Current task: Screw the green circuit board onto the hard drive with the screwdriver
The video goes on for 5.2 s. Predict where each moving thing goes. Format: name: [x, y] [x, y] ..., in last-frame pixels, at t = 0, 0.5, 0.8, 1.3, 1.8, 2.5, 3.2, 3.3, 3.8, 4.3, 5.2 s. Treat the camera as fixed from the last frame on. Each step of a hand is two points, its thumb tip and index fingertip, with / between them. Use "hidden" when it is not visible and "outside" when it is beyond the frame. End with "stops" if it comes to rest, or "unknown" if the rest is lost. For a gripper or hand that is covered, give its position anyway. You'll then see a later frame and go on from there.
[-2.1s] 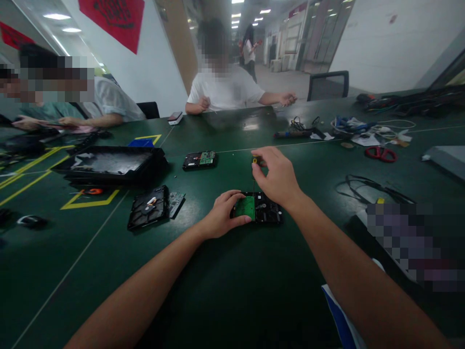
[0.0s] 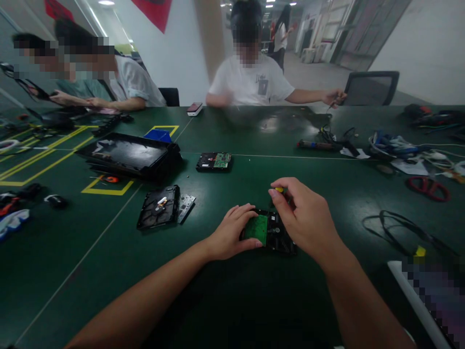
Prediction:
yellow and black screwdriver: [276, 198] [275, 200] [274, 204] [272, 207] [268, 210] [267, 207] [269, 211] [266, 213] [269, 213] [270, 212] [275, 211]
right hand: [272, 192]/[271, 187] [277, 189]/[275, 188] [273, 192]/[273, 193] [274, 191]/[265, 199] [266, 196]/[268, 199] [267, 195]/[265, 197] [269, 199]/[262, 201] [266, 200]/[261, 202] [267, 198]/[261, 201] [266, 197]/[272, 201] [269, 196]/[272, 199]

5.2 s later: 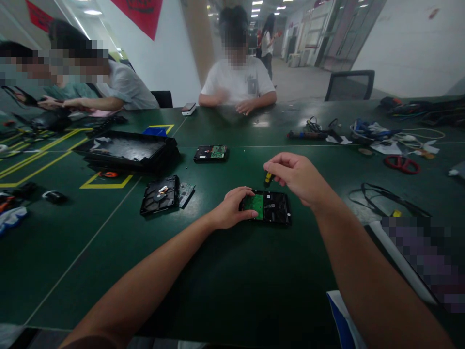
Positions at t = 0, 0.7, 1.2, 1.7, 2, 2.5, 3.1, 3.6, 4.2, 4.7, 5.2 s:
right hand: [262, 165]/[265, 170] [261, 164]/[256, 165] [261, 164]/[260, 168] [261, 164]/[260, 167] [260, 164]/[266, 171] [263, 161]/[264, 165] [259, 165]/[256, 170] [266, 163]/[270, 171] [264, 161]/[259, 165] [263, 163]/[260, 169] [263, 163]/[271, 171]

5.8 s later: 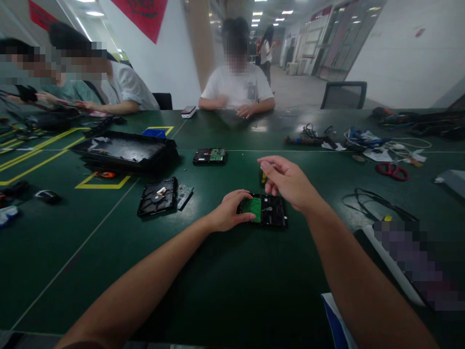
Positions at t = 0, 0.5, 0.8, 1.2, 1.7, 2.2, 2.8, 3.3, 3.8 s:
yellow and black screwdriver: [264, 178] [266, 178] [273, 171] [293, 167] [283, 184] [282, 185] stops
black hard drive with green circuit board: [262, 210] [262, 210] [262, 211] [261, 210] [262, 212] [247, 211] [241, 204] stops
left hand: [255, 216]/[255, 198] [254, 216]/[255, 197] [254, 215]/[255, 197] [254, 212]/[254, 194] [253, 230]/[252, 193] [237, 230]/[236, 197] [238, 223]/[231, 193] stops
right hand: [261, 161]/[257, 167] [258, 178]/[262, 173] [263, 171]/[267, 167] [291, 166]/[288, 165] [275, 184]/[280, 182] [275, 184]/[277, 184] [275, 182]/[277, 183] stops

